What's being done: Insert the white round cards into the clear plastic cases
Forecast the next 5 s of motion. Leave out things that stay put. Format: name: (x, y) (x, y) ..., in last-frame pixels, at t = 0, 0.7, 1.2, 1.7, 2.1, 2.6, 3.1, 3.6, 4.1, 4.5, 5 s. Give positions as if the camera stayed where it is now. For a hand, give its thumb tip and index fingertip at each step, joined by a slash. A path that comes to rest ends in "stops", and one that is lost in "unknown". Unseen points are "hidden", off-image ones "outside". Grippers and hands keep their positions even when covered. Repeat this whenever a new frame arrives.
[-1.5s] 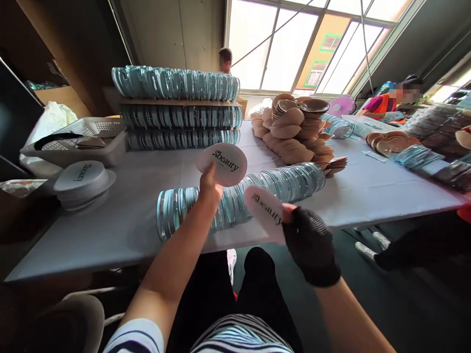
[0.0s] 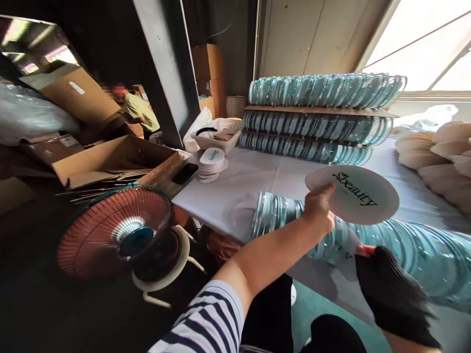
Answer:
stack of white round cards: (353, 193) (348, 193) (362, 202) (355, 189) (320, 185) (318, 188) (317, 188) (318, 190) (320, 183) (304, 183) (296, 184)
white round card: hidden hidden hidden (379, 202) (354, 279) (327, 242) hidden hidden hidden hidden hidden
white round card: hidden hidden hidden hidden hidden hidden hidden hidden (330, 188) (338, 278) (307, 242)
left hand: (335, 186)/(338, 179) (330, 186)/(328, 181) (348, 192)/(342, 189) (341, 187)/(339, 184) (308, 179)/(305, 174) (308, 180)/(305, 176) (308, 180)/(304, 175) (312, 183)/(306, 179) (320, 186)/(318, 183) (300, 177)/(294, 171) (295, 176)/(290, 172)

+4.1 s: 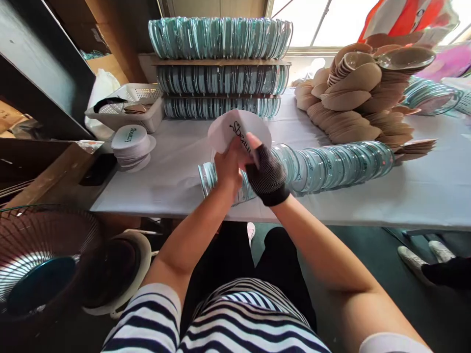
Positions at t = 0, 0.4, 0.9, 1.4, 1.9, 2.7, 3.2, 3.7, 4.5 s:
stack of white round cards: (230, 133) (221, 138) (215, 142) (213, 139) (212, 139) (210, 133) (154, 177) (149, 178) (149, 178)
white round card: (243, 137) (262, 206) (241, 190) hidden hidden hidden hidden hidden hidden
white round card: hidden hidden hidden hidden hidden (224, 145) (256, 195) (235, 204) hidden
left hand: (234, 137)/(233, 135) (218, 134)/(214, 130) (214, 134)/(211, 133) (210, 135)/(207, 131) (211, 135)/(208, 129) (215, 137)/(213, 137) (160, 169)/(138, 158) (209, 171)/(214, 166) (208, 171)/(213, 164)
right hand: (253, 155)/(252, 137) (278, 216)/(277, 208) (242, 194)/(249, 192) (242, 188)/(242, 191) (238, 194)/(232, 190) (232, 166)/(229, 148) (275, 200)/(273, 186) (251, 211)/(246, 197) (225, 194)/(225, 196)

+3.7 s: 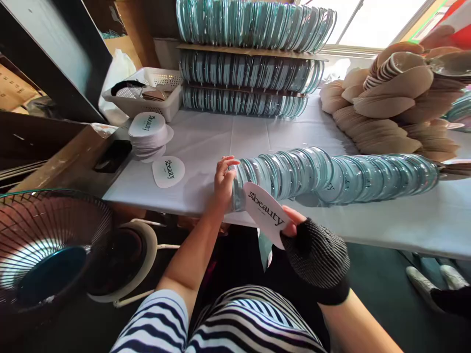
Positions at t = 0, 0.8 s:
right hand: (287, 223)/(278, 205) (249, 198)/(247, 199)

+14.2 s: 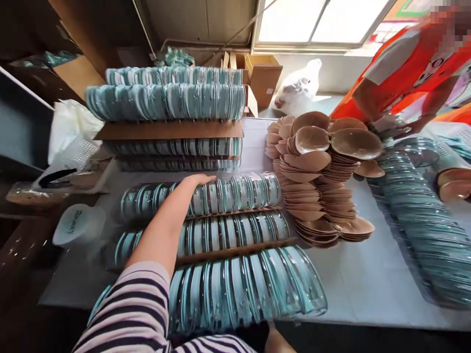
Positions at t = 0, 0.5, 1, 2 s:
long cardboard strip: (228, 214) (228, 214) (198, 207) (147, 228)
long cardboard strip: (221, 253) (221, 253) (208, 251) (165, 273)
left hand: (216, 177)/(208, 181) (217, 175)/(217, 175) (201, 252)/(202, 252) (28, 272)/outside

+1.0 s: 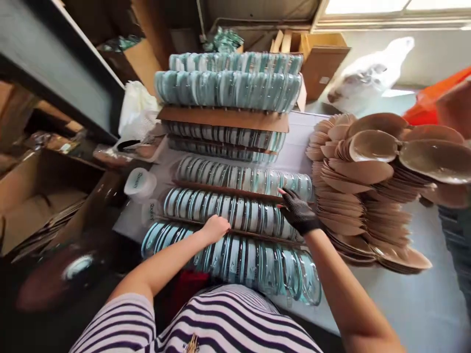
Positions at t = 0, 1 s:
long cardboard strip: (228, 192) (188, 199)
long cardboard strip: (232, 231) (198, 237)
left hand: (227, 231)/(227, 231) (127, 207)/(113, 192)
right hand: (281, 205)/(279, 190) (242, 221)/(236, 210)

